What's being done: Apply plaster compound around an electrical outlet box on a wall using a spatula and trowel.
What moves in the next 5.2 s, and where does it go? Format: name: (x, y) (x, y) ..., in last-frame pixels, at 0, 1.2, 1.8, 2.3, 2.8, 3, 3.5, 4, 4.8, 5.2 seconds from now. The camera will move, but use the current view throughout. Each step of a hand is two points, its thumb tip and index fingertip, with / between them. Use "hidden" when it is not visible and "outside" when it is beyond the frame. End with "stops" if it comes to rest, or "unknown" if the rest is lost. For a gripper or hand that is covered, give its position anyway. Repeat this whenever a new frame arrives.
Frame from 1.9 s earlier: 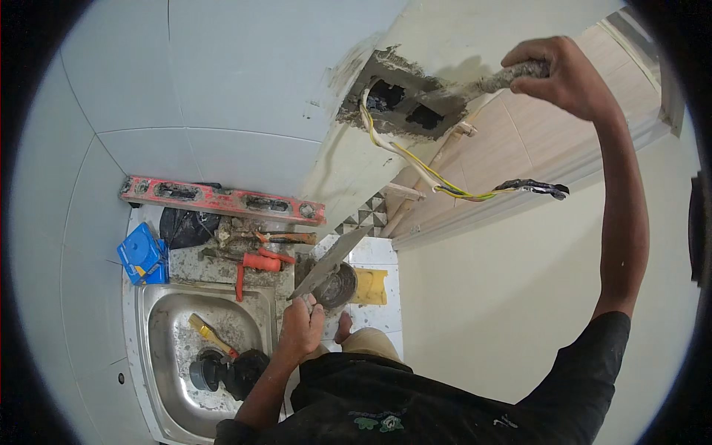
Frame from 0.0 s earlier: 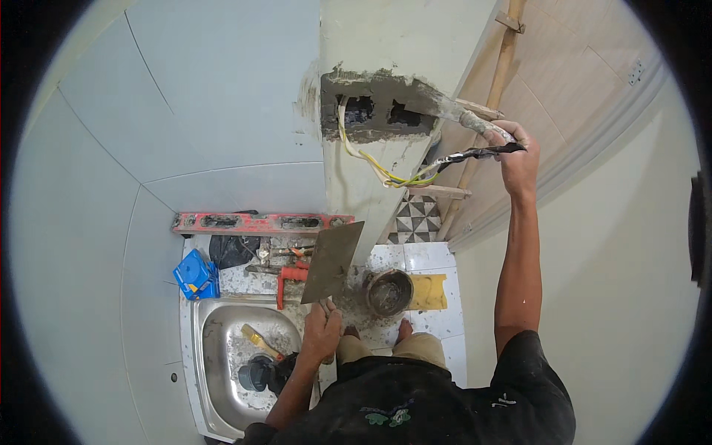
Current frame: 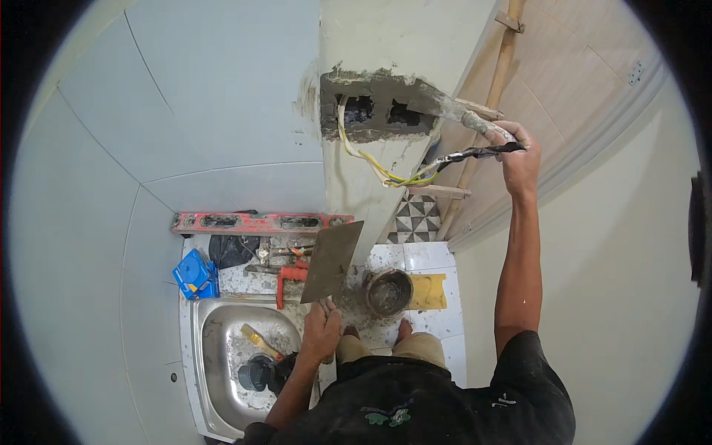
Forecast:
metal spatula (putty knife): (454, 110) (460, 280) (522, 222) (434, 71) (409, 45) (409, 41) (410, 121) (426, 112) (463, 128) (466, 155)
rectangular trowel with wooden handle: (329, 270) (372, 246) (382, 269) (361, 277) (358, 275) (356, 275) (341, 274) (339, 273) (342, 272) (350, 271)
left hand: (336, 310)/(334, 309) (378, 296)/(376, 303) (377, 313)/(370, 308) (360, 317)/(354, 315) (356, 316)/(349, 312) (354, 317)/(348, 313) (341, 316)/(336, 317) (346, 315)/(342, 318) (347, 316)/(344, 316) (355, 314)/(353, 319)
right hand: (492, 133)/(493, 127) (490, 292)/(500, 273) (545, 250)/(562, 239) (465, 60)/(464, 37) (420, 27)/(422, 14) (435, 13)/(436, 1) (445, 141)/(452, 132) (458, 136)/(466, 130) (492, 153)/(496, 150) (487, 190)/(485, 190)

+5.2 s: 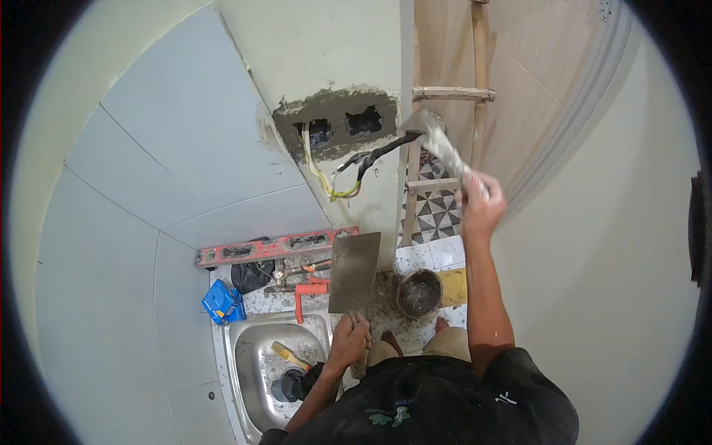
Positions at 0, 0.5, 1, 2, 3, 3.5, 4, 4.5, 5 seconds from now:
metal spatula (putty knife): (439, 146) (433, 257) (438, 243) (399, 162) (393, 151) (400, 184) (396, 177) (395, 156) (404, 190)
rectangular trowel with wooden handle: (354, 280) (373, 272) (373, 260) (331, 275) (338, 274) stops
left hand: (363, 320)/(364, 325) (377, 314)/(378, 323) (382, 302)/(379, 307) (353, 312)/(353, 316) (359, 310)/(358, 314) stops
right hand: (468, 176)/(468, 176) (462, 262)/(461, 259) (468, 276)/(464, 261) (396, 195)/(410, 178) (392, 184)/(405, 166) (396, 213)/(409, 198) (395, 205)/(408, 189) (396, 189)/(408, 170) (405, 220)/(415, 203)

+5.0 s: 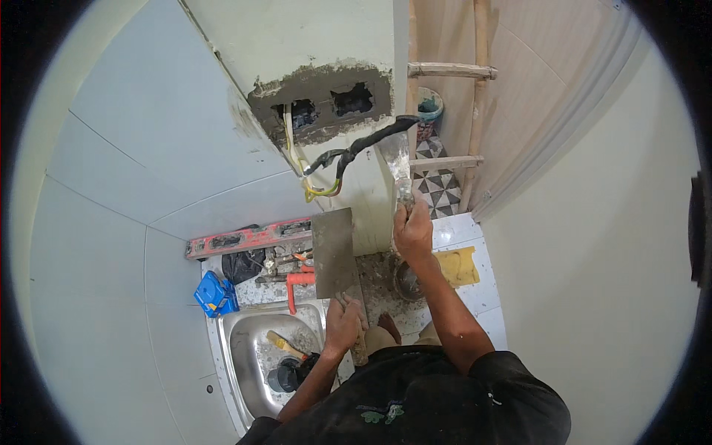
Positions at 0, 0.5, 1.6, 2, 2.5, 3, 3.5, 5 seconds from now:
metal spatula (putty knife): (400, 172) (421, 112) (391, 141) (391, 164) (408, 243) (372, 177) (364, 140) (408, 259)
rectangular trowel with wooden handle: (335, 263) (339, 262) (333, 266) (336, 264) (365, 255) (353, 267) (341, 276) (354, 223)
left hand: (355, 300)/(353, 303) (357, 299)/(357, 302) (355, 304)/(353, 308) (357, 301)/(356, 305) (366, 297)/(372, 305) (373, 305)/(377, 312) (362, 306)/(368, 325) (373, 266)/(371, 272)
right hand: (402, 205)/(412, 186) (441, 147)/(444, 125) (388, 175)/(403, 158) (390, 196)/(402, 181) (434, 258)/(429, 241) (400, 191)/(397, 172) (394, 158)/(393, 138) (427, 265)/(419, 264)

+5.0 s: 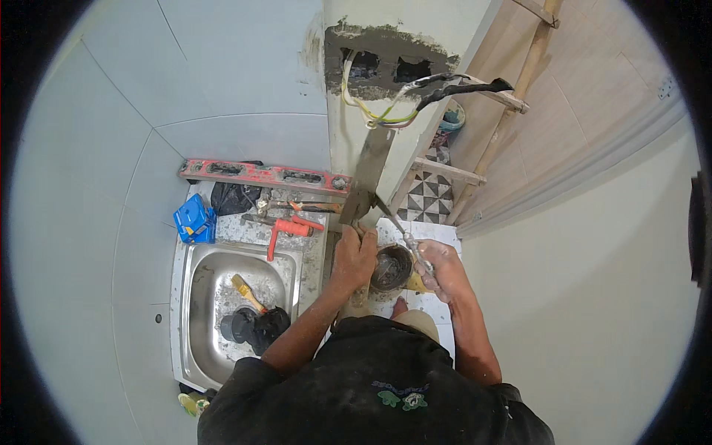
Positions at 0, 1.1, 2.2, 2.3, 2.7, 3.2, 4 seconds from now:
metal spatula (putty knife): (406, 237) (388, 125) (446, 111) (449, 112) (466, 118) (445, 147) (433, 142)
rectangular trowel with wooden handle: (365, 187) (294, 211) (306, 213) (306, 213) (314, 214) (326, 215) (323, 217)
left hand: (371, 233)/(365, 239) (304, 252)/(306, 258) (318, 252)/(319, 257) (319, 251)/(320, 257) (325, 253)/(325, 258) (338, 256)/(338, 260) (332, 259)/(332, 263)
right hand: (423, 247)/(414, 246) (374, 141)/(392, 137) (470, 132)/(470, 122) (476, 135)/(475, 124) (489, 141)/(490, 125) (448, 180)/(460, 169) (428, 163)/(444, 154)

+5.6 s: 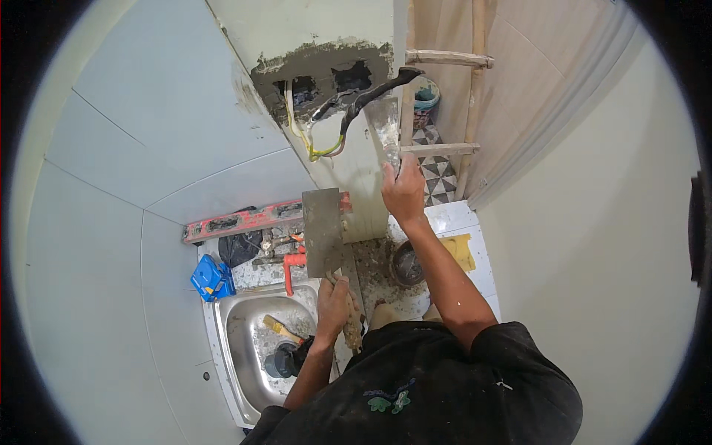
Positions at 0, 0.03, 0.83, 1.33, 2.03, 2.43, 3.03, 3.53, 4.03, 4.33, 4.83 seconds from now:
metal spatula (putty knife): (389, 142) (390, 144) (373, 143) (380, 125) (432, 156) (449, 215) (470, 237) (449, 179) (377, 137) (357, 134) (371, 126)
rectangular trowel with wooden handle: (324, 243) (324, 242) (321, 245) (327, 243) (347, 239) (420, 242) (460, 280) (442, 284) (384, 281) (357, 278) (344, 276)
left hand: (343, 277)/(344, 281) (343, 277)/(345, 281) (341, 280)/(342, 284) (346, 276)/(347, 281) (364, 274)/(367, 281) (437, 281)/(441, 293) (485, 307)/(488, 308) (473, 303)/(476, 307) (416, 310)/(422, 316) (376, 316)/(379, 317) (359, 319)/(362, 319)
right hand: (388, 166)/(400, 155) (388, 169)/(399, 158) (373, 170)/(384, 157) (400, 146)/(403, 128) (451, 178)/(454, 162) (469, 220)/(462, 205) (490, 234)/(481, 225) (461, 195)/(454, 199) (386, 147)/(377, 156) (364, 142)/(349, 152) (387, 139)/(378, 144)

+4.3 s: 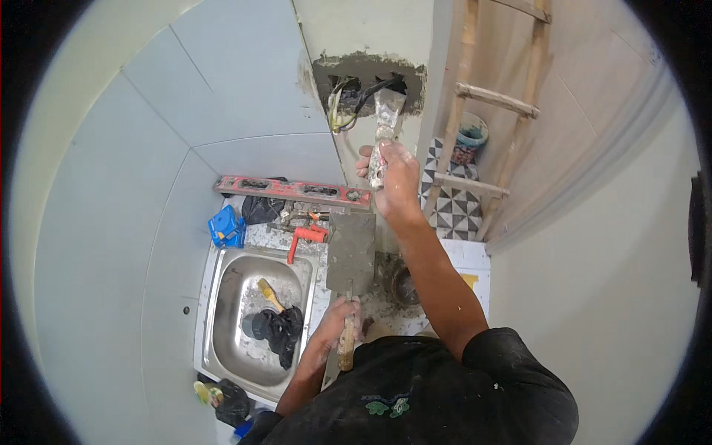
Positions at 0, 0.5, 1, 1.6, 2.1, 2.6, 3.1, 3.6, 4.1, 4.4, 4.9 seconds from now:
metal spatula (putty knife): (383, 133) (398, 132) (415, 124) (416, 118) (406, 119) (405, 120) (404, 121) (408, 118) (405, 120) (405, 189) (423, 185)
rectangular trowel with wooden handle: (350, 263) (340, 258) (346, 257) (347, 257) (347, 255) (347, 254) (350, 253) (352, 255) (353, 251) (352, 234) (337, 223)
left hand: (355, 303)/(358, 306) (339, 300)/(342, 302) (343, 298)/(346, 300) (345, 296)/(347, 300) (345, 296)/(346, 299) (344, 294)/(344, 298) (347, 295)/(350, 296) (348, 294)/(349, 299) (349, 293)/(352, 295) (345, 276)/(351, 283) (329, 265)/(337, 273)
right hand: (387, 141)/(373, 146) (407, 145)/(399, 148) (426, 133)/(419, 140) (427, 130)/(421, 137) (415, 132)/(409, 123) (410, 140)/(408, 127) (406, 152)/(408, 139) (414, 137)/(415, 125) (412, 154)/(418, 137) (419, 233)/(420, 203) (426, 223)/(432, 200)

